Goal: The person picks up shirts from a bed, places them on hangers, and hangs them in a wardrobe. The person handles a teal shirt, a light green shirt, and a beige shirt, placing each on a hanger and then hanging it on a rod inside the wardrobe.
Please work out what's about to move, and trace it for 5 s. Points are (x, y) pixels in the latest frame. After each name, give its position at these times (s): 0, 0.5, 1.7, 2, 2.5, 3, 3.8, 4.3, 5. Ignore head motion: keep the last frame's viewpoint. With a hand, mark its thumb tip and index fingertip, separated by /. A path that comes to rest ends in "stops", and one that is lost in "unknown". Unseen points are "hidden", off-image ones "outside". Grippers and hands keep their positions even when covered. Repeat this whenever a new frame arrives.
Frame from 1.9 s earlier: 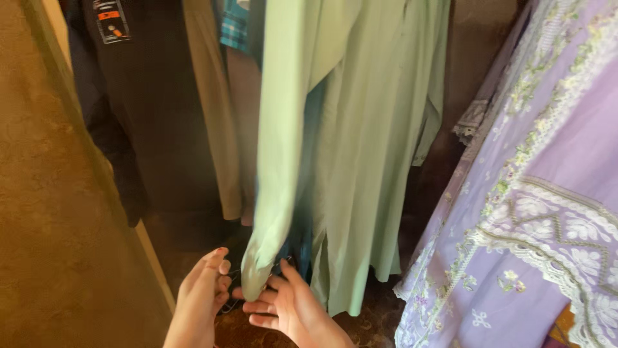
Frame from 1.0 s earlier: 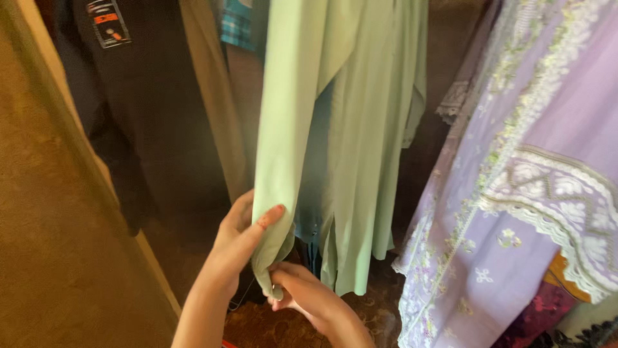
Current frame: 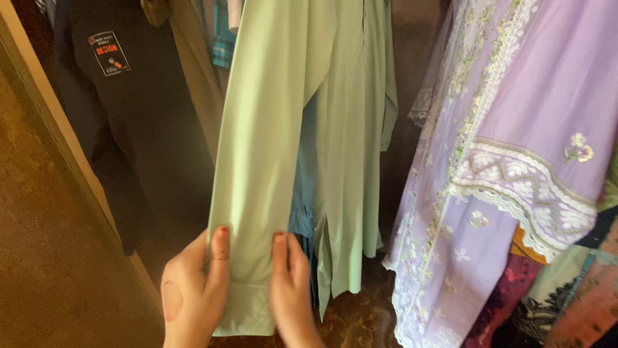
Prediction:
light green shirt: (304, 140) (306, 131) (330, 131) (339, 136) (326, 140) (333, 142) (316, 147) (313, 151) (288, 193)
left hand: (224, 230)/(225, 233) (186, 230)/(190, 252) (207, 265)/(200, 270) (244, 253)/(237, 253) (257, 266)/(258, 264) (260, 211)/(255, 206) (264, 211)/(258, 231) (256, 252)/(256, 253) outside
right hand: (277, 234)/(265, 239) (261, 228)/(262, 235) (236, 192)/(249, 145) (260, 196)/(268, 161) (265, 236)/(269, 199) (271, 263)/(266, 236) (279, 282)/(271, 259) (282, 288)/(278, 266) (223, 336)/(205, 340)

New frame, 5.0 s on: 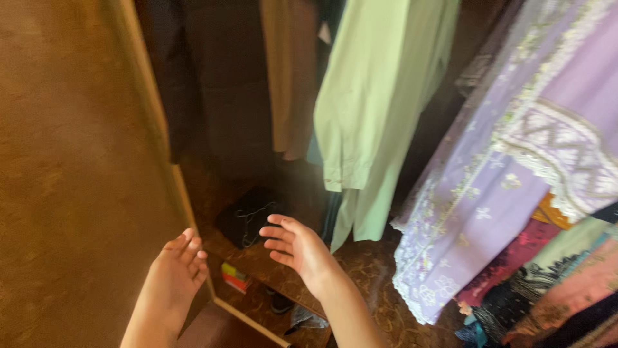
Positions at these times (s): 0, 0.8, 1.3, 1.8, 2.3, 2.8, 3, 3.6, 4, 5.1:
left hand: (180, 241)/(195, 236) (12, 342)/(38, 327) outside outside unknown
right hand: (286, 222)/(269, 220) (182, 262)/(165, 271) (8, 322)/outside outside outside unknown

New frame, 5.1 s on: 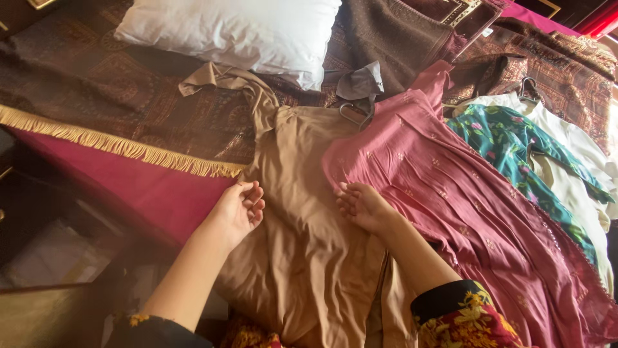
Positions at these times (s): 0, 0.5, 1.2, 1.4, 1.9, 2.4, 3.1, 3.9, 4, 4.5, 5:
beige shirt: (304, 222) (304, 222) (304, 222) (307, 145) (309, 132) (317, 127) (316, 130) (316, 131) (316, 131) (296, 150) (233, 189)
green plastic hanger: hidden hidden hidden hidden (360, 104) (360, 104) (360, 104) (356, 100) (356, 101) (301, 112) (202, 137)
left hand: (249, 185)/(254, 186) (289, 149)/(290, 151) (305, 162)/(307, 138) (310, 157)/(307, 130) (324, 128)/(320, 113) (333, 133)/(327, 103) (333, 132)/(327, 105) (333, 127)/(323, 109) (331, 126)/(321, 114) (287, 142)/(269, 153) (199, 192)/(180, 204)
right hand: (348, 186)/(342, 189) (327, 161)/(322, 164) (321, 158)/(321, 138) (350, 160)/(355, 144) (341, 150)/(358, 132) (342, 151)/(356, 133) (340, 149)/(357, 131) (341, 142)/(355, 129) (341, 142)/(354, 127) (318, 163)/(323, 140) (244, 142)/(251, 154)

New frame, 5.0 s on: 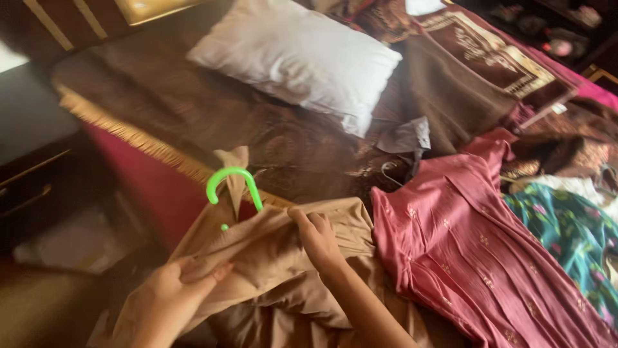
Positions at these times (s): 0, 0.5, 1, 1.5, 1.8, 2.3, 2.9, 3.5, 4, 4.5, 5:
beige shirt: (275, 285) outside hidden hidden hidden hidden hidden hidden hidden hidden hidden
green plastic hanger: (251, 201) outside hidden hidden hidden hidden hidden hidden hidden hidden hidden
left hand: (229, 267)/(202, 274) outside unknown
right hand: (295, 212)/(298, 225) outside/(36, 324) unknown

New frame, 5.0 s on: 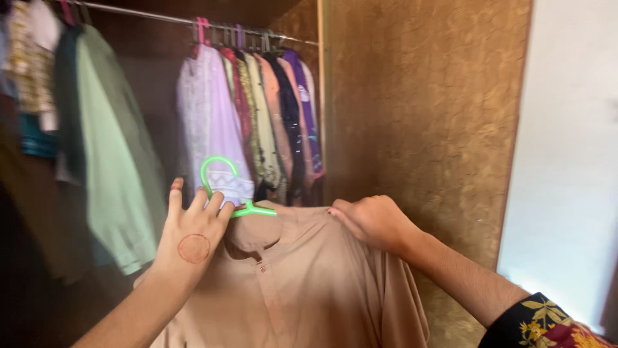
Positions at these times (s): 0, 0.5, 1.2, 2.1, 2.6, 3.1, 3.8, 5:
beige shirt: (280, 290) (284, 335) outside outside outside outside outside outside
green plastic hanger: (237, 206) (236, 213) (206, 238) (194, 259) (105, 270) (175, 300) (208, 329) (219, 223)
left hand: (209, 224)/(222, 203) (199, 239)/(210, 218) (158, 271)/(172, 234) (158, 298)/(178, 246) (85, 301)/(41, 243) (188, 333)/(92, 319) outside/(130, 327) outside
right hand: (334, 213)/(344, 216) (341, 219)/(348, 217) (349, 252)/(353, 241) (360, 241)/(375, 268) (327, 227)/(344, 250) (331, 223)/(349, 249) (317, 244)/(314, 253) (188, 260)/(197, 247)

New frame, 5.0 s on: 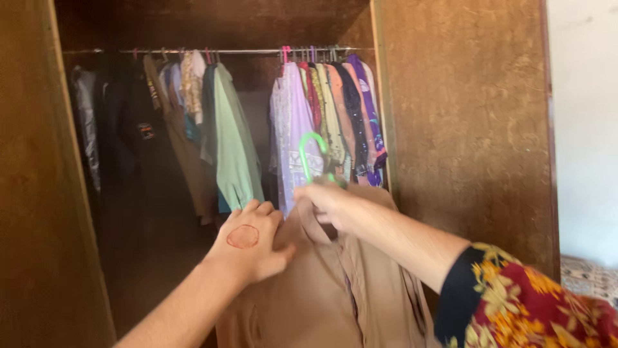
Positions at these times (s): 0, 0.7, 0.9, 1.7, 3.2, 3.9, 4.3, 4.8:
beige shirt: (328, 285) (355, 298) (336, 290) (353, 280) (303, 287) (309, 302) (296, 304) (282, 318)
green plastic hanger: (314, 176) (283, 174) (286, 181) (308, 214) (286, 197) (289, 208) (287, 200) (298, 193)
left hand: (287, 247)/(274, 233) (401, 266)/(357, 244) (413, 295)/(366, 243) (289, 172)/(270, 148) (251, 162)/(253, 166) (274, 166)/(274, 161) (268, 160)/(265, 153) (274, 164)/(286, 151)
right hand: (296, 192)/(300, 194) (272, 203)/(280, 200) (283, 207)/(285, 198) (301, 234)/(313, 217) (324, 220)/(323, 205) (292, 240)/(295, 233) (304, 227)/(291, 212) (259, 227)/(270, 226)

